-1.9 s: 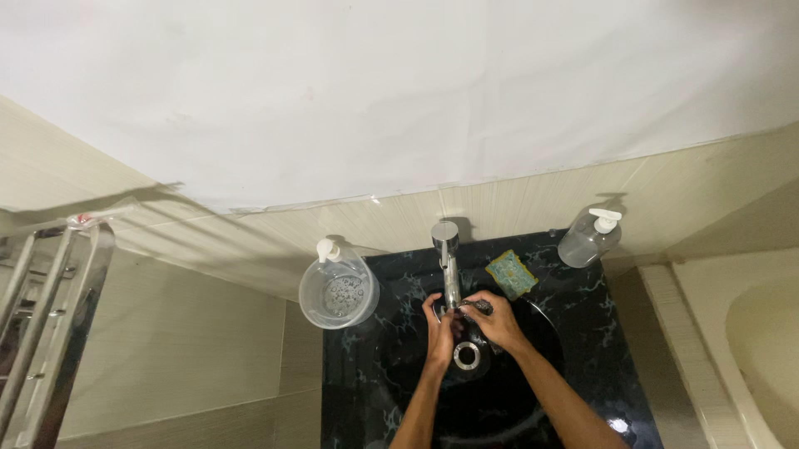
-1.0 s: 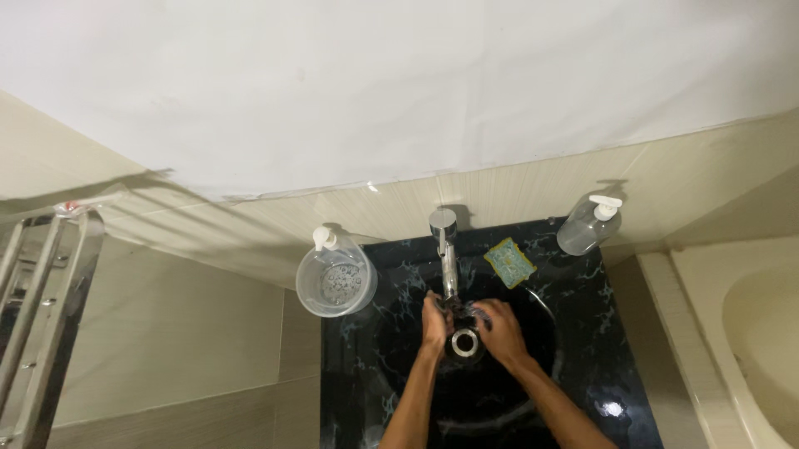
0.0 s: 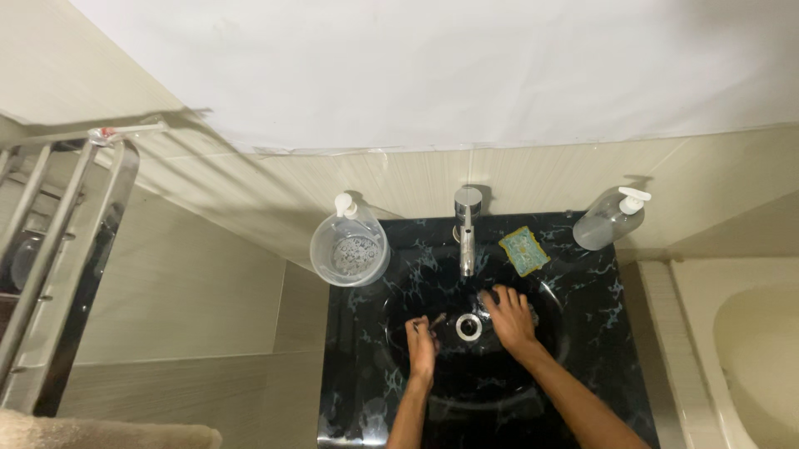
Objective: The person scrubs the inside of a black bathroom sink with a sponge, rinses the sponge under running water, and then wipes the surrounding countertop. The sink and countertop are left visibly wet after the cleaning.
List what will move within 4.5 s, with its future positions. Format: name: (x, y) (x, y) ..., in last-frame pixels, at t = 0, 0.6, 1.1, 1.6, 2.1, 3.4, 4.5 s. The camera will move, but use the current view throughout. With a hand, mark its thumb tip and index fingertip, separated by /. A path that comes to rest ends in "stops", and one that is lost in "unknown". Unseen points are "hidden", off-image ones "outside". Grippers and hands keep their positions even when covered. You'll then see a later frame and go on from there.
steel wool scrubber: (492, 301) (446, 275) (455, 293) (500, 317) (487, 275) (514, 312) (490, 317)
chrome drain stopper: (426, 326) (432, 339) (430, 337) (446, 298) (454, 283) (469, 323) (471, 316)
left hand: (424, 318)/(428, 321) (433, 330)/(436, 333) (432, 328)/(433, 333) (453, 288)/(450, 294) (450, 269)/(455, 277) (467, 318)/(462, 311) (469, 323)/(460, 317)
right hand: (494, 308)/(484, 290) (453, 283)/(449, 261) (455, 266)/(454, 272) (487, 281)/(483, 294) (469, 275)/(470, 274) (505, 293)/(500, 295) (475, 327)/(489, 316)

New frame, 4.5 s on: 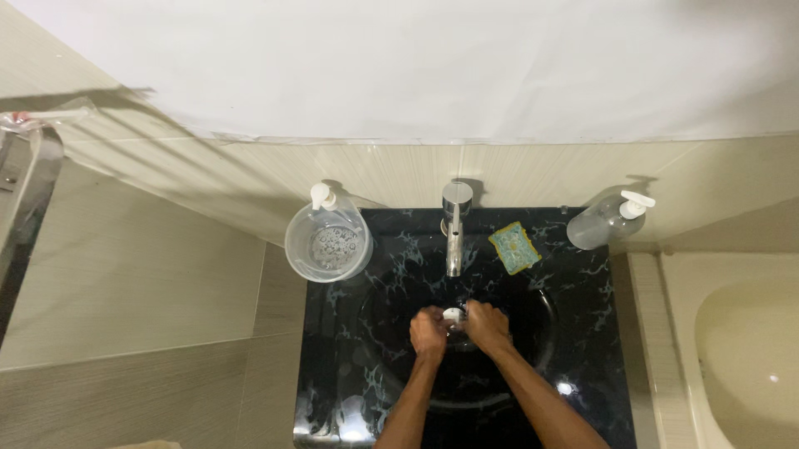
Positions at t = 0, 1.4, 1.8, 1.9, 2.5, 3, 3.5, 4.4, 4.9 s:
steel wool scrubber: (472, 316) (451, 288) (493, 330) (504, 311) (482, 316) (463, 355) (484, 340) (489, 344) (461, 342)
chrome drain stopper: (452, 317) (443, 335) (443, 335) (443, 335) (443, 335) (443, 335) (459, 321) (461, 327) (415, 325)
left hand: (450, 322)/(440, 316) (413, 363)/(405, 349) (413, 362)/(403, 347) (415, 365)/(406, 352) (417, 363)/(409, 352) (421, 364)/(408, 348) (464, 334)/(465, 304) (461, 338)/(458, 304) (430, 325)/(409, 309)
right hand: (456, 326)/(471, 315) (452, 297)/(458, 279) (503, 338)/(495, 325) (507, 322)/(497, 305) (486, 329)/(474, 308) (468, 370)/(459, 346) (485, 363)/(481, 334) (490, 359)/(485, 331) (466, 357)/(456, 328)

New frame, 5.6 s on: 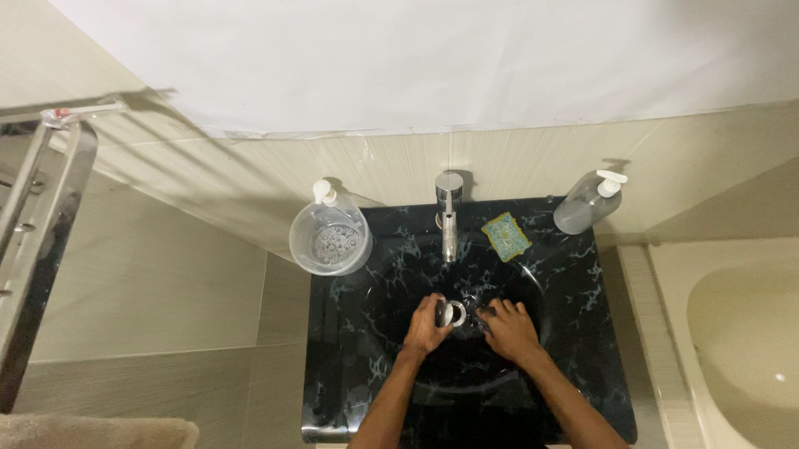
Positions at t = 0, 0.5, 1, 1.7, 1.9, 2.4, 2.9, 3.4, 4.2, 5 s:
steel wool scrubber: (486, 318) (484, 321) (479, 322) (481, 323) (480, 324) (488, 315) (487, 324) (485, 324) (496, 294) (501, 302)
chrome drain stopper: (444, 313) (457, 309) stops
left hand: (450, 326)/(443, 299) (457, 321)/(458, 293) (466, 319)/(454, 291) (460, 316)/(459, 293) (456, 313)/(445, 290) (449, 327)/(441, 300) (452, 330)/(449, 303) (455, 340)/(449, 309) (454, 342)/(449, 311) (457, 347)/(452, 311)
right hand: (489, 335)/(480, 312) (486, 336)/(478, 313) (483, 335)/(475, 312) (482, 334)/(476, 312) (482, 333)/(476, 309) (490, 329)/(486, 302) (487, 337)/(486, 313) (483, 336)/(482, 311) (495, 297)/(498, 276) (498, 287)/(492, 289)

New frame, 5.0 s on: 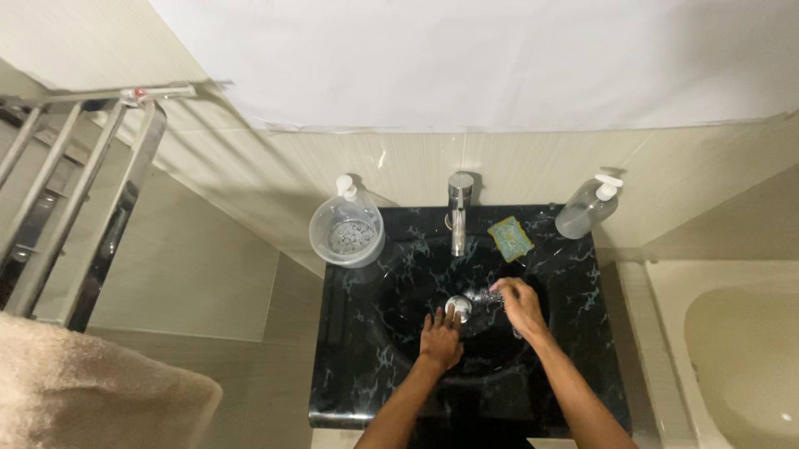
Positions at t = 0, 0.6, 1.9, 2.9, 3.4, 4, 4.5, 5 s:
steel wool scrubber: (503, 303) hidden (504, 314) (346, 233) (343, 239) stops
blue-green sponge with yellow edge: (511, 238) (511, 238) (511, 238) (511, 238) (509, 228) (493, 268) (490, 319) (509, 325)
left hand: (461, 345)/(457, 311) (462, 342)/(460, 316) (460, 340)/(459, 312) (352, 235)/(324, 220) (406, 329)/(390, 298) (409, 343)/(397, 315) (431, 344)/(426, 325) (426, 342)/(420, 340)
right hand: (501, 285)/(495, 288) (447, 217)/(461, 189) (491, 312)/(498, 294) (487, 299)/(479, 294) (497, 249)/(502, 219) (496, 278)/(485, 263) (484, 332)/(481, 320) (510, 343)/(499, 325)

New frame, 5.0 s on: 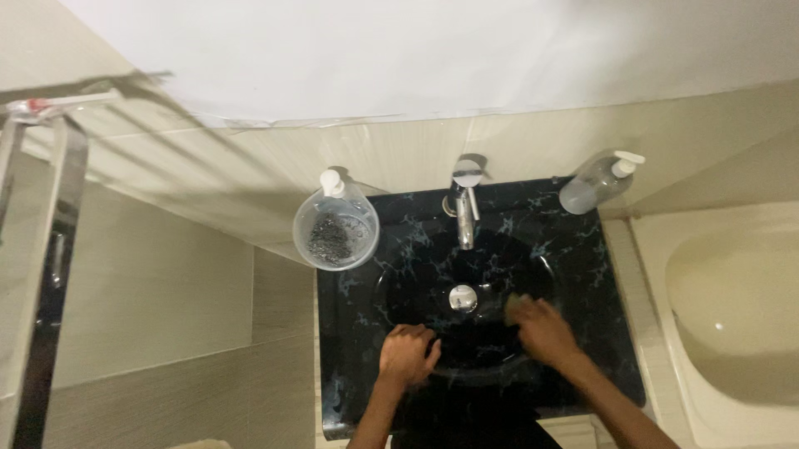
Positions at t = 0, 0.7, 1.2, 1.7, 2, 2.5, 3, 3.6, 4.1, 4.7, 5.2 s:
blue-green sponge with yellow edge: (518, 309) (491, 333) (538, 330) (557, 340) (592, 320) (576, 314) (558, 332) (568, 328) (566, 331) (556, 285) (594, 299)
left hand: (440, 343)/(433, 340) (437, 337)/(435, 333) (470, 369)/(464, 359) (498, 388)/(486, 370) (496, 389)/(483, 372) (498, 388)/(487, 374) (497, 386)/(487, 373) (494, 382)/(483, 371) (495, 384)/(485, 374) (487, 383)/(477, 372) (488, 378)/(479, 367)
right hand: (525, 332)/(511, 313) (481, 349)/(481, 339) (524, 357)/(523, 335) (556, 365)/(558, 341) (590, 349)/(600, 319) (572, 347)/(583, 316) (561, 355)/(564, 326) (587, 354)/(578, 324) (575, 364)/(571, 326) (554, 329)/(553, 289) (573, 341)/(596, 299)

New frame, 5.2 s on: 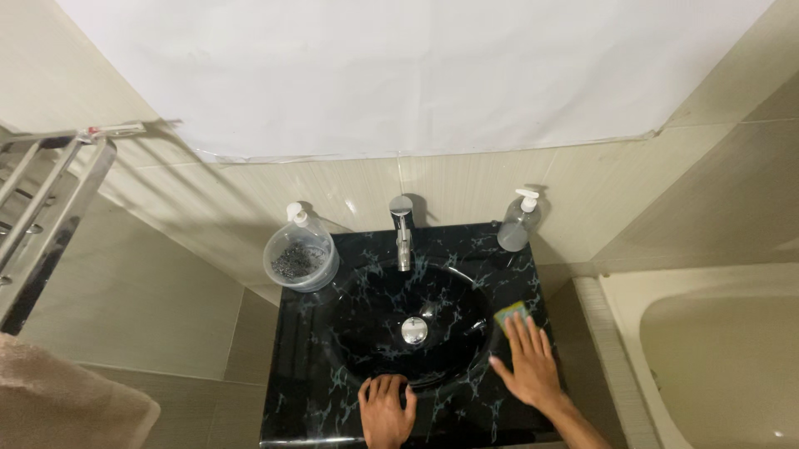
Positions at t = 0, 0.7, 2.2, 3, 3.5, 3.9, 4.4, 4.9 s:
blue-green sponge with yellow edge: (513, 319) (508, 322) (499, 391) (542, 352) (518, 352) (530, 360) (510, 356) (484, 372)
right hand: (490, 356)/(508, 316) (481, 355)/(505, 322) (466, 428)/(491, 389) (501, 377)/(527, 342) (482, 390)/(503, 352) (493, 385)/(518, 349) (480, 391)/(500, 354) (453, 414)/(469, 370)

